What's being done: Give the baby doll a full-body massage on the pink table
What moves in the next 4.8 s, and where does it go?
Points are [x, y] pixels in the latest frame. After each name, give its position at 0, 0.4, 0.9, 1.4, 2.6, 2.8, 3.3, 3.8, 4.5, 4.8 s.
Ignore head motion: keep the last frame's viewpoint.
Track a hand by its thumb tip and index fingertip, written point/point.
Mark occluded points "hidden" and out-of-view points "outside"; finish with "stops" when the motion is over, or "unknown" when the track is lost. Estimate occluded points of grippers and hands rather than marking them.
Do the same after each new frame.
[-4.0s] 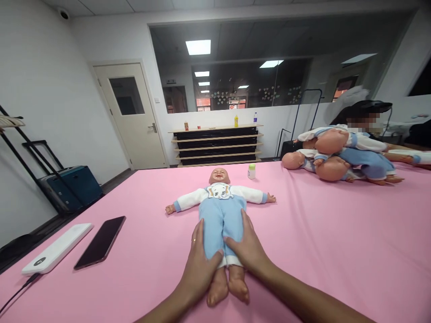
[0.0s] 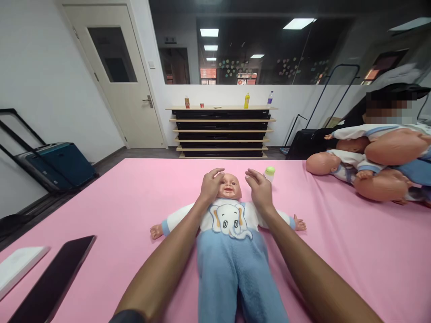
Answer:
right hand: [247, 178]/[247, 171] [232, 178]/[230, 172] [231, 179]/[230, 172] [234, 179]/[230, 173] [232, 179]/[230, 173] [234, 178]/[230, 173] [231, 180]/[230, 173] [236, 177]/[231, 174] [237, 177]/[232, 174] [231, 181]/[230, 174]

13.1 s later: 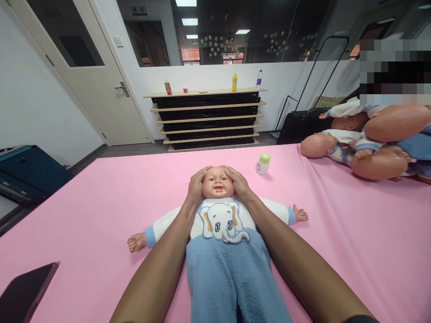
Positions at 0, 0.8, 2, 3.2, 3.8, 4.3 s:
left hand: [207, 173]/[212, 168] [207, 173]/[213, 169] [214, 191]/[207, 170] [213, 191]/[209, 170] [210, 187]/[209, 169] [217, 195]/[209, 170]
right hand: [227, 171]/[221, 167] [214, 203]/[224, 167] [219, 199]/[225, 166] [228, 185]/[224, 166] [227, 191]/[225, 166] [221, 196]/[226, 166]

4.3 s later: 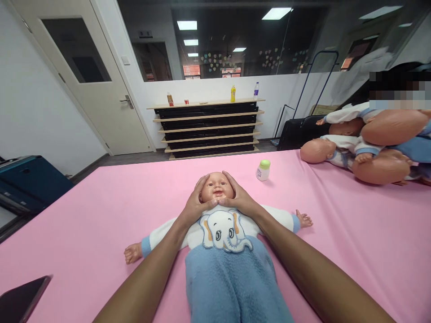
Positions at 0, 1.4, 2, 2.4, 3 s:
right hand: [221, 202]/[226, 171] [224, 192]/[225, 172] [231, 181]/[225, 172] [221, 204]/[226, 171] [224, 193]/[225, 172]

